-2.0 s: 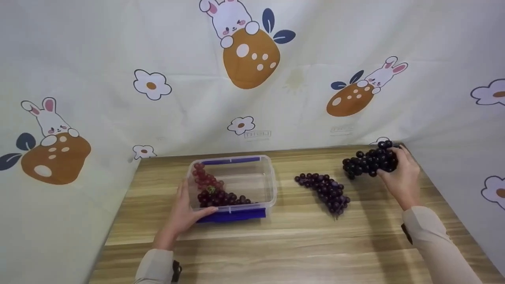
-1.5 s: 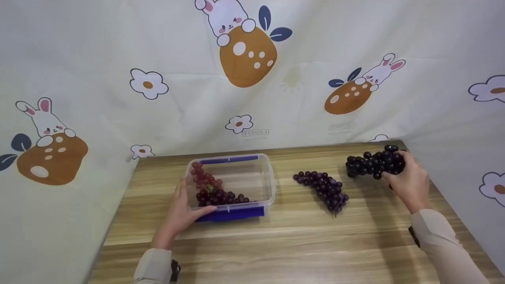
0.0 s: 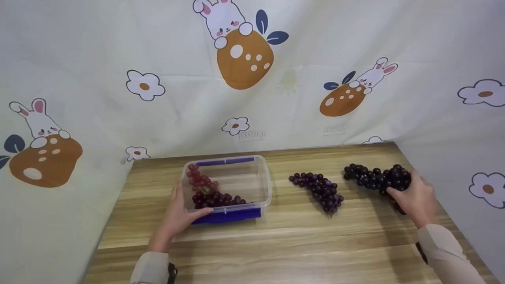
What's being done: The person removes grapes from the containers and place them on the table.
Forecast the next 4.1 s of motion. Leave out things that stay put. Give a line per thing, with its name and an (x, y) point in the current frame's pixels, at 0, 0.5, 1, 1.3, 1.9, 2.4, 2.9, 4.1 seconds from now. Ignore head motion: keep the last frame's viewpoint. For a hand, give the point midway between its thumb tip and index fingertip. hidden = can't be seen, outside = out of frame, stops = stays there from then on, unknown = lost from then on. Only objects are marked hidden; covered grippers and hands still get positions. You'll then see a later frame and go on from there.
large black grape bunch: (382, 179) (381, 187) (379, 193) stops
right hand: (395, 183) (393, 189) (388, 194) (387, 193) (377, 182) (364, 177) (344, 168) (294, 159)

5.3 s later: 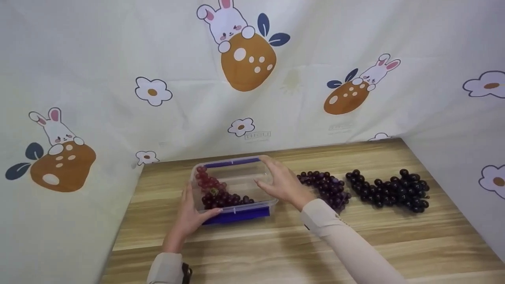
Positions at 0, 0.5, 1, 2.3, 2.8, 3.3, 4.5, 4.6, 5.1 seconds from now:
right hand: (254, 170) (241, 179) (229, 191) (221, 200) (222, 200) (225, 205) (226, 206) (226, 206) (230, 202)

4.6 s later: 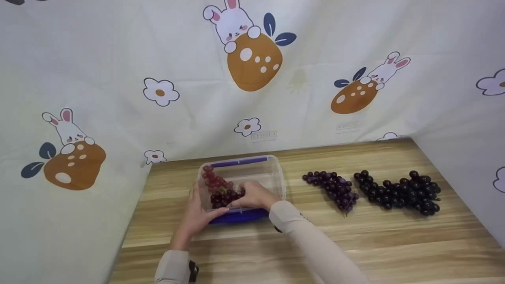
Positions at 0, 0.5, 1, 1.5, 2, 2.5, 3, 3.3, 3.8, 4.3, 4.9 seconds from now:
dark red grape bunch: (230, 198) (232, 198) (234, 197) (236, 196) (238, 195) (240, 192) (242, 187) (243, 184) (242, 174) (249, 172) (257, 173)
right hand: (232, 205) (236, 202) (236, 195) (241, 198) (243, 197) (242, 195) (244, 190) (245, 187) (243, 176) (251, 175) (258, 176)

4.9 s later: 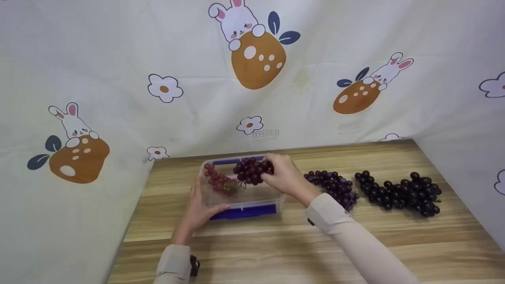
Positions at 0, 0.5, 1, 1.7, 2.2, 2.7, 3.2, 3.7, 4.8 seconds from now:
dark red grape bunch: (258, 170) (267, 172) (277, 172) (294, 180) (309, 193) (320, 204) (331, 213) (337, 224) (347, 238)
right hand: (260, 173) (267, 173) (279, 175) (295, 181) (310, 194) (322, 204) (332, 213) (338, 224) (347, 237)

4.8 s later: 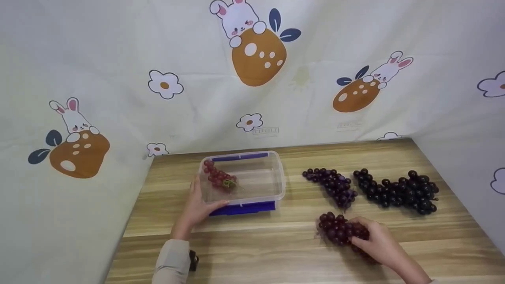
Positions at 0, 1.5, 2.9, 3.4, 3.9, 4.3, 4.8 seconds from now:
dark red grape bunch: (345, 234) (339, 247) stops
right hand: (345, 234) (334, 221) (290, 184) (271, 176) (255, 174) (244, 173) (237, 173)

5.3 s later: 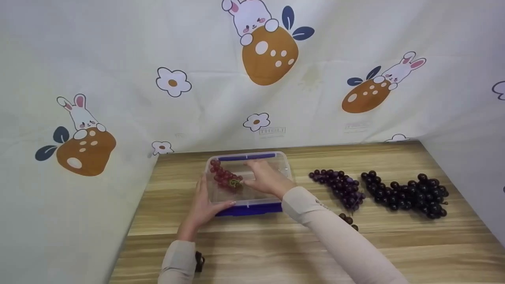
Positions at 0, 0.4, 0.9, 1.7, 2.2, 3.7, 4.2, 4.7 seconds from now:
right hand: (240, 175) (233, 179) (226, 178) (225, 183) (224, 182) (232, 178) (235, 180) unknown

